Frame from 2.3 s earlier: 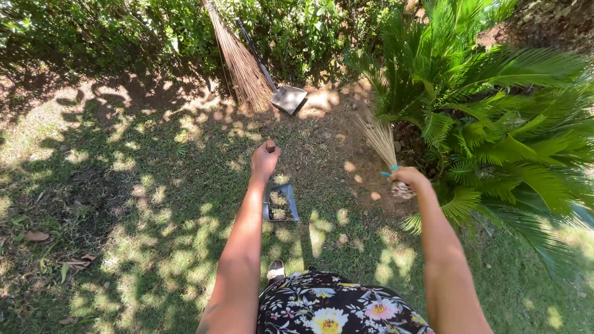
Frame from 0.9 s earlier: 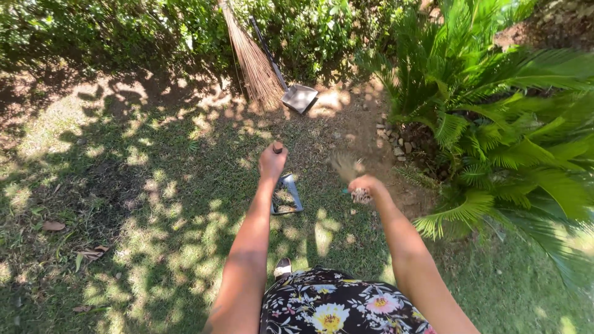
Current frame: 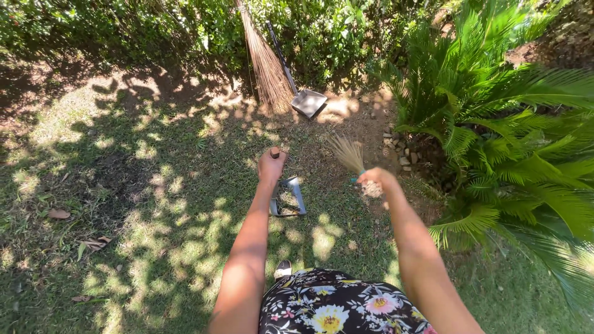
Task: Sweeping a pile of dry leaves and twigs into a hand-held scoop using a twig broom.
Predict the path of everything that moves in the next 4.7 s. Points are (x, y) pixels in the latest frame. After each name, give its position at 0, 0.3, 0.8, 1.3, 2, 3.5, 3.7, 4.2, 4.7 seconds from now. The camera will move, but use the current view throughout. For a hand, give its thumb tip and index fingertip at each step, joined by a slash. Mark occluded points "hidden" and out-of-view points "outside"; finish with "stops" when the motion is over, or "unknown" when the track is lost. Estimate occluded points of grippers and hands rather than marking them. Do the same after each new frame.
twig broom with turquoise band: (355, 165) (335, 194) (383, 161) (343, 193) (390, 171) (340, 200) (340, 202) (377, 161) (339, 202)
left hand: (284, 153)/(281, 158) (285, 152)/(282, 156) (290, 152)/(285, 150) (289, 155)/(287, 155) (291, 154)/(287, 153) (291, 153)/(287, 151) (291, 152)/(288, 152) (293, 153)/(289, 155) (296, 148)/(293, 154)
right hand: (357, 182)/(361, 182) (351, 205)/(350, 205) (412, 186)/(405, 171) (352, 206)/(353, 206) (403, 197)/(405, 186) (352, 216)/(354, 213) (369, 216)/(358, 214) (385, 180)/(385, 177) (362, 212)/(360, 211)

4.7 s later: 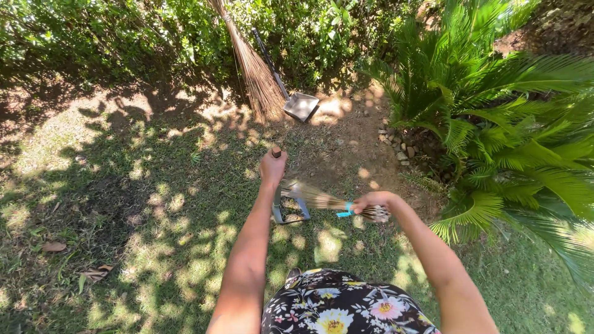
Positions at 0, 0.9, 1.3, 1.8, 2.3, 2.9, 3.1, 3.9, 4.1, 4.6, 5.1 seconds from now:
twig broom with turquoise band: (331, 202) (372, 131) (337, 156) (393, 118) (347, 153) (398, 122) (396, 128) (394, 116) (398, 114) (343, 162) (405, 135)
blue-grey scoop with long wooden handle: (289, 203) (288, 165) (291, 161) (295, 161) (297, 160) (299, 161) (299, 163) (299, 162) (299, 164) stops
left hand: (285, 152)/(283, 158) (278, 117)/(275, 123) (276, 115)/(273, 120) (278, 118)/(275, 120) (285, 116)/(283, 123) (289, 117)/(286, 125) (287, 120)/(285, 127) (287, 119)/(285, 126) (287, 122)/(285, 130) (290, 128)/(287, 133) (294, 128)/(288, 133)
right hand: (355, 211)/(353, 210) (371, 147)/(374, 148) (355, 168)/(356, 170) (417, 133)/(408, 127) (357, 167)/(357, 167) (424, 141)/(416, 134) (398, 146)/(402, 148) (427, 130)/(417, 129) (403, 129)/(402, 132) (366, 168)/(361, 169) (429, 150)/(422, 143)

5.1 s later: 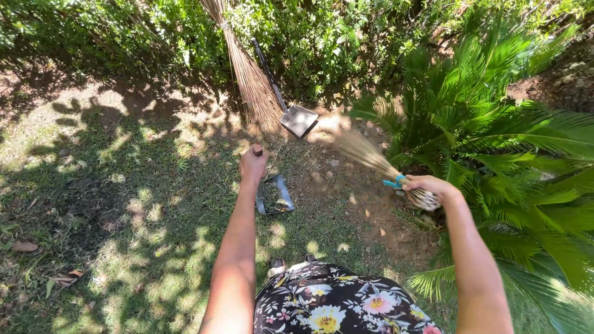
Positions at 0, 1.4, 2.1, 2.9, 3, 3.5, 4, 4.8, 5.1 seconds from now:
twig broom with turquoise band: (382, 167) (322, 200) (324, 200) (296, 233) (302, 228) (307, 193) (264, 251) (275, 233) (254, 253)
blue-grey scoop with long wooden handle: (272, 193) (237, 240) (241, 247) (246, 249) (242, 248) (212, 279) (215, 280) (212, 280) (209, 281)
left hand: (267, 152)/(261, 156) (223, 180)/(221, 186) (217, 194)/(216, 200) (229, 197)/(226, 205) (215, 198)/(217, 203) (177, 230)/(178, 235) (187, 230)/(184, 235) stops
right hand: (404, 187)/(400, 176) (328, 215)/(326, 213) (361, 218)/(352, 202) (328, 243)/(318, 233) (346, 239)/(336, 228) (312, 208)/(318, 213) (296, 257)/(292, 255) (285, 242)/(286, 245) (299, 253)/(290, 246)

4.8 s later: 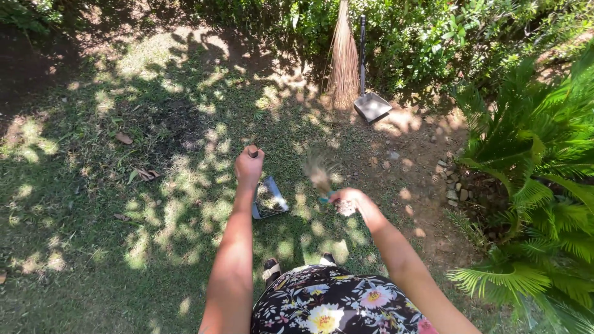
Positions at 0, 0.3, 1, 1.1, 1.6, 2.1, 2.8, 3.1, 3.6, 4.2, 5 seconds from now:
twig broom with turquoise band: (325, 186) (308, 188) (330, 172) (315, 182) (347, 160) (325, 179) (344, 145) (335, 146) (289, 195) (318, 133) (308, 154)
blue-grey scoop with long wooden handle: (267, 197) (265, 197) (264, 194) (265, 196) (266, 195) (271, 199) (260, 200) (251, 208) (245, 212) (241, 215) (238, 213)
left hand: (261, 150)/(257, 152) (259, 148)/(256, 154) (255, 147)/(253, 154) (255, 147)/(254, 154) (259, 145)/(256, 150) (266, 147)/(265, 148) (233, 145)/(231, 152) (212, 153)/(213, 164) (219, 165)/(219, 171) (209, 175)/(207, 178) (207, 168)/(205, 172)
right hand: (331, 197)/(330, 201) (349, 200)/(340, 195) (335, 187)/(336, 189) (327, 196)/(329, 199) (390, 180)/(378, 168) (334, 198)/(338, 200) (366, 168)/(360, 164) (337, 162)/(340, 164) (321, 201)/(314, 197) (322, 155)/(322, 154) (354, 159)/(342, 149)

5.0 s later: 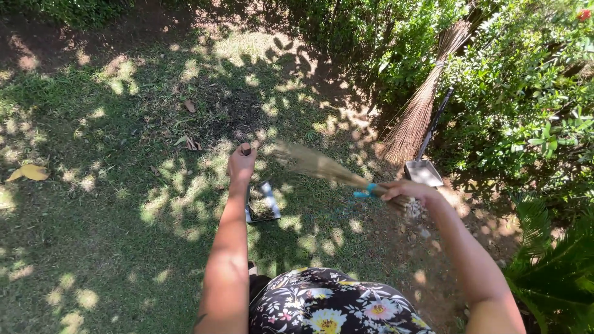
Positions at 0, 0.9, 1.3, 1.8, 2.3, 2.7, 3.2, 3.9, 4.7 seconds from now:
twig broom with turquoise band: (343, 176) (326, 196) (353, 167) (295, 201) (341, 163) (306, 188) (337, 165) (310, 193) (331, 171)
left hand: (254, 150)/(252, 153) (262, 152)/(260, 159) (247, 147)/(245, 147) (237, 151)/(234, 155) (243, 151)/(240, 156) (245, 153)/(243, 158) (243, 149)/(240, 155) (242, 162)/(238, 169) (241, 166)/(238, 171)
right hand: (383, 198)/(376, 186) (357, 209)/(348, 206) (361, 184)/(362, 182) (308, 219)/(307, 215) (357, 185)/(353, 177) (312, 202)/(313, 202) (372, 184)/(362, 176) (334, 195)/(330, 199) (336, 186)/(340, 187)

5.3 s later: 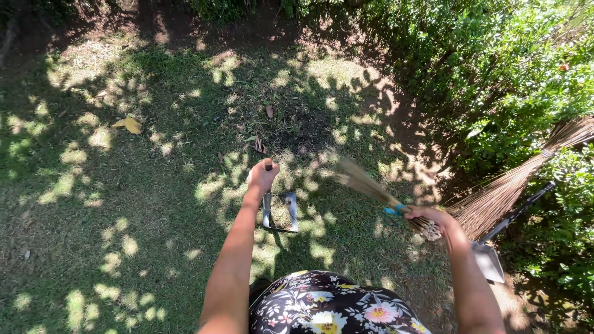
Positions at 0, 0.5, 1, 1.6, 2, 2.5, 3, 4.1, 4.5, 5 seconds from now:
twig broom with turquoise band: (383, 196) (345, 221) (376, 212) (309, 209) (330, 204) (344, 195) (320, 212) (313, 205) (347, 179) (303, 209)
blue-grey scoop with long wooden handle: (279, 210) (286, 216) (283, 218) (243, 214) (244, 212) (248, 213) (239, 214) stops
left hand: (278, 165)/(271, 173) (297, 172)/(292, 171) (258, 156)/(257, 153) (239, 165)/(241, 161) (236, 164)/(234, 158) (237, 166)/(237, 159) (228, 166)/(226, 161) (227, 168)/(226, 164) stops
right hand: (405, 217)/(405, 206) (367, 227)/(354, 230) (406, 239)/(402, 228) (312, 225)/(314, 228) (367, 221)/(361, 212) (340, 206)/(341, 209) (359, 232)/(352, 222) (345, 215)/(335, 213) (346, 195)/(349, 200) (336, 223)/(329, 217)

